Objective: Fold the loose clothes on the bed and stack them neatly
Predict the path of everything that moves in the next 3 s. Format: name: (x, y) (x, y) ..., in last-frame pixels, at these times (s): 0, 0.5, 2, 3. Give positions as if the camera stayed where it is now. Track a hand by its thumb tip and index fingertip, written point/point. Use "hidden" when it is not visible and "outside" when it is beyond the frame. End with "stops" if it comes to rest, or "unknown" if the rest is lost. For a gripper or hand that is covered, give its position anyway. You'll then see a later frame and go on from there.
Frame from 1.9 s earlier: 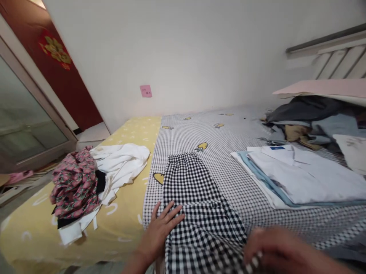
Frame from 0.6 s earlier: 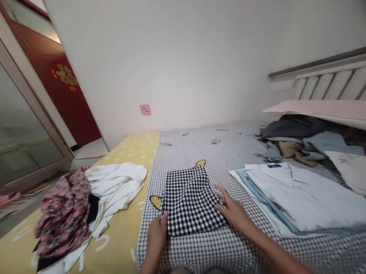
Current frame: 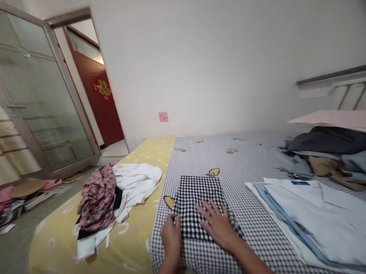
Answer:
left hand: (176, 216)/(176, 217) (194, 206)/(195, 194) (198, 210)/(194, 199) (233, 242)/(237, 219)
right hand: (201, 218)/(197, 203) (199, 223)/(195, 209) (194, 186)/(193, 179) (253, 234)/(239, 217)

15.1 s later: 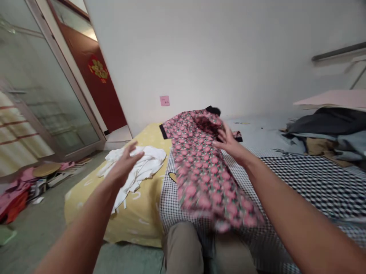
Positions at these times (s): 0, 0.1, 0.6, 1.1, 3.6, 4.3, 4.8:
pink floral shirt with black trim: (203, 164) (200, 151) (210, 166) (213, 165) (198, 215) (201, 205) (201, 205)
left hand: (147, 148)/(140, 140) (149, 185)/(148, 182) (179, 190)/(178, 189) (206, 185)/(204, 175) unknown
right hand: (210, 141)/(219, 121) (214, 168)/(215, 153) (236, 182)/(235, 180) (235, 184)/(232, 183) (232, 244)/(217, 232) (237, 190)/(235, 183) (236, 193)/(236, 185)

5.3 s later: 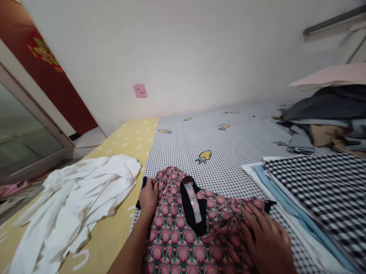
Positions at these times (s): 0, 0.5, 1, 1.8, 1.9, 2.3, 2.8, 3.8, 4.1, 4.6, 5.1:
pink floral shirt with black trim: (194, 232) (195, 256) outside outside outside outside outside (187, 218) (187, 218) (191, 213) (193, 208)
left hand: (157, 181)/(156, 184) (103, 208)/(105, 211) outside (129, 244)/outside (123, 257)/outside outside (89, 237)/(90, 261) (152, 207)/(153, 192) (151, 206)/(152, 193) (149, 178)/(150, 173) (151, 160)/(147, 161)
right hand: (245, 225)/(240, 210) (250, 212)/(244, 207) outside outside outside outside outside (222, 189)/(234, 170) (218, 184)/(217, 168) (223, 161)/(222, 150) (218, 156)/(217, 157)

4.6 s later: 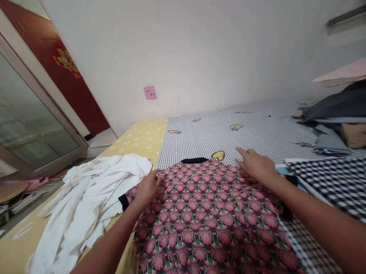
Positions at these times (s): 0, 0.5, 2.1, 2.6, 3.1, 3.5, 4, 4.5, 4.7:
pink floral shirt with black trim: (206, 215) (207, 210) (212, 255) (206, 245) (203, 204) stops
left hand: (161, 177)/(162, 172) (163, 159)/(159, 160) outside unknown
right hand: (239, 161)/(237, 150) (233, 155)/(232, 157) unknown

